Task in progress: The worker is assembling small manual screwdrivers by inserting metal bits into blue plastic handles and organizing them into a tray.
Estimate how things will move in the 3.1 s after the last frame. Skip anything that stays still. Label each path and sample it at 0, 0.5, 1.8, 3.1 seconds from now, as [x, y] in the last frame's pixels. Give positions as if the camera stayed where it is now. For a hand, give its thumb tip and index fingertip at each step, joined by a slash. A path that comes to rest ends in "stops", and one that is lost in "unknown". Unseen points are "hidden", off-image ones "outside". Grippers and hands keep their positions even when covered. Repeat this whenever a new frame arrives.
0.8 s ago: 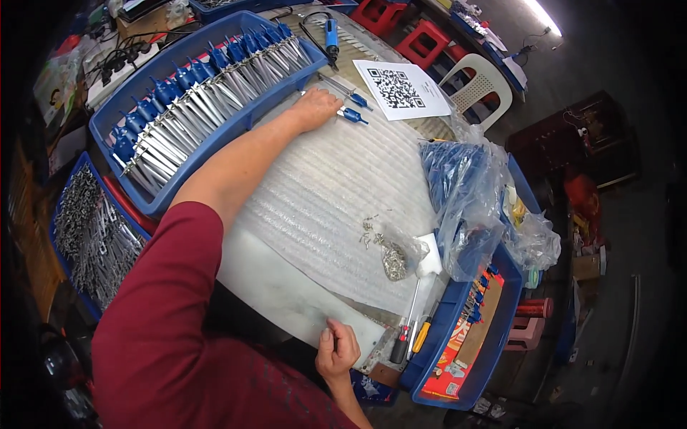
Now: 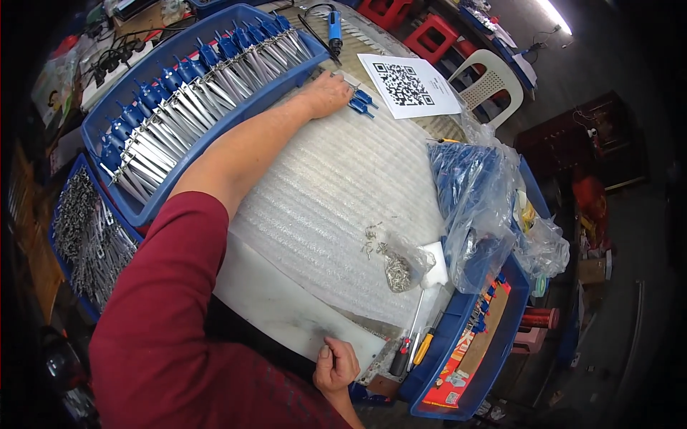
blue-handled metal screwdriver: [352, 102] [351, 100] [324, 110] [324, 110]
left hand: [340, 99]/[342, 96] [345, 113]/[349, 108] [96, 242]/[94, 236] [98, 243]/[100, 236]
right hand: [324, 346]/[327, 339] [328, 342]/[329, 334] [356, 320]/[359, 310] unknown

